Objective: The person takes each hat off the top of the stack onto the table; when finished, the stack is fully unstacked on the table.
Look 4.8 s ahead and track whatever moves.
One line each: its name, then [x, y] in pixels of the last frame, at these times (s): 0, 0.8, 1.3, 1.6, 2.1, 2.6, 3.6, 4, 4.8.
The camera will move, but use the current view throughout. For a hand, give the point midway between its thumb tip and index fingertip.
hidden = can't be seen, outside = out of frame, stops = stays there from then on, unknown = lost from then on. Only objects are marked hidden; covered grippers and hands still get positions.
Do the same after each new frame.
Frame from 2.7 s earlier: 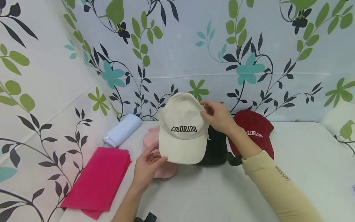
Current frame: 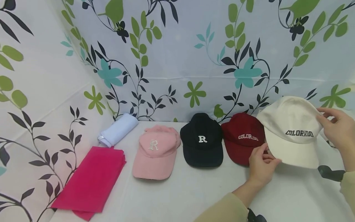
white COLORADO cap: [292, 132] [301, 141] [298, 143] [297, 145] [296, 145] [296, 145] [296, 145] [295, 143] [293, 140]
left hand: [272, 151] [283, 161] unknown
right hand: [317, 113] [326, 125] [321, 130] [320, 130] [316, 122] [313, 121] [293, 147] [289, 150] [286, 145]

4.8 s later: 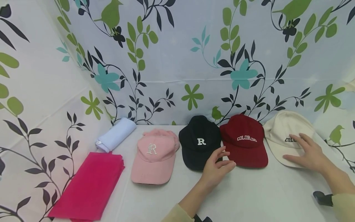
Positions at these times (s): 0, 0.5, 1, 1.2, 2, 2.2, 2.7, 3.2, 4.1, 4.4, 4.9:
left hand: [227, 155] [218, 154] [208, 152] [202, 152] [173, 152] [162, 154] [135, 162] [126, 173] [131, 176] [132, 174] [135, 170]
right hand: [284, 144] [285, 139] [263, 125] [251, 123] [206, 120] [196, 122] [177, 129] [168, 134] [167, 140] [167, 138] [168, 133]

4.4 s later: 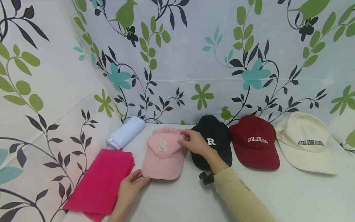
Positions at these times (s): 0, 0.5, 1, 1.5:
pink cap with R logo: [165, 153] [166, 149] [168, 144] [172, 141]
left hand: [142, 172] [145, 167] [149, 162] [154, 159]
right hand: [176, 137] [178, 132] [179, 127] [183, 125]

